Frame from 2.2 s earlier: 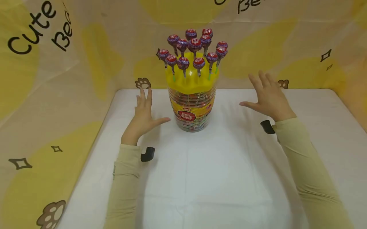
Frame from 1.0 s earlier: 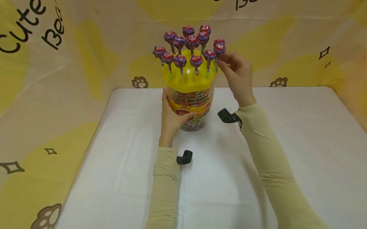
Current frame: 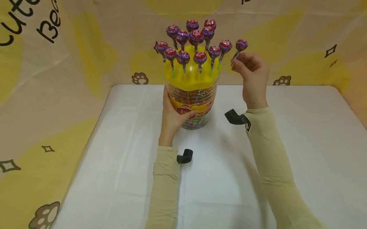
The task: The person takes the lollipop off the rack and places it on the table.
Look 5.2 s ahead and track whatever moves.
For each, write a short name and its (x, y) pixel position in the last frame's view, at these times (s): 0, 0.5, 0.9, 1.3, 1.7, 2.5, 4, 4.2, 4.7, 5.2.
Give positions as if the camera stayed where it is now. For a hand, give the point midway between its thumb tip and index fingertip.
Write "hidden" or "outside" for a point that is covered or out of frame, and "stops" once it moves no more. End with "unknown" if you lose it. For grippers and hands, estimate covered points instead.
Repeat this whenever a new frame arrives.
purple lollipop with yellow stick: (240, 48) (234, 81) (226, 98) (223, 107) stops
right hand: (232, 58) (229, 88) (223, 103) (221, 112) (220, 113) (223, 114) (223, 65) (222, 61) (218, 58) (220, 57)

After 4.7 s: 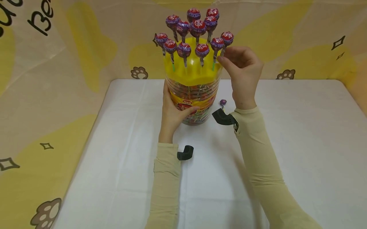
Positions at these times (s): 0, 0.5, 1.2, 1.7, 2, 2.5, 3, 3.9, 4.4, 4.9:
purple lollipop with green stick: (226, 41) (228, 40) (238, 49) (235, 73) (234, 80) (232, 92) (230, 101) (230, 104) stops
right hand: (221, 51) (223, 49) (231, 57) (231, 80) (230, 87) (230, 98) (229, 106) (229, 108) stops

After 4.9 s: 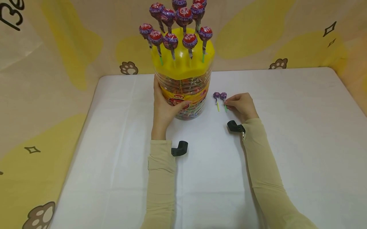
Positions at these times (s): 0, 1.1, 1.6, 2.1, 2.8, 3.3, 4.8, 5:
purple lollipop with green stick: (205, 38) (205, 38) (205, 38) (206, 38) (208, 33) (225, 40) (236, 86) (233, 92)
right hand: (224, 102) (219, 72) (210, 54) (202, 49) (204, 43) (219, 49) (233, 91) (231, 97)

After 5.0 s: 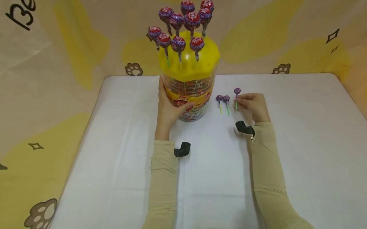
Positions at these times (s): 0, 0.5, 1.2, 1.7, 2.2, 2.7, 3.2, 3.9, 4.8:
purple lollipop with green stick: (237, 95) (235, 100) (234, 100) (234, 101) (233, 104) stops
right hand: (234, 99) (232, 103) (232, 104) (233, 105) (236, 99) (234, 78) (220, 47) (205, 29) (205, 24)

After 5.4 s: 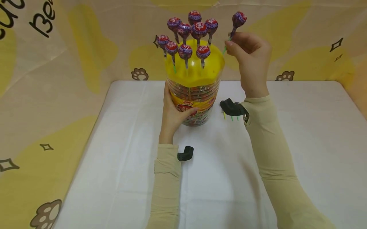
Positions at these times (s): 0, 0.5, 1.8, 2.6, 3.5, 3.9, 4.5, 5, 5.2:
purple lollipop with green stick: (237, 24) (251, 54) (246, 105) (244, 107) stops
right hand: (226, 39) (240, 65) (245, 112) (244, 113) (247, 100) (241, 86) (224, 57) (211, 44) (209, 43)

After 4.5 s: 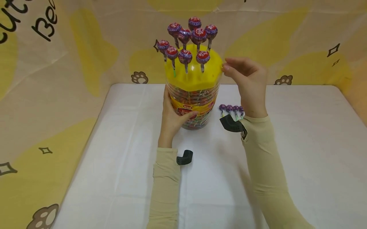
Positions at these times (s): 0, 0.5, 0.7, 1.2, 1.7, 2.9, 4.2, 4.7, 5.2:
purple lollipop with yellow stick: (210, 34) (210, 34) (210, 34) (211, 36) (213, 33) (250, 56) (258, 92) (251, 107) (250, 110)
right hand: (223, 62) (211, 48) (208, 47) (207, 46) (209, 44) (240, 64) (251, 98) (247, 112) (246, 115)

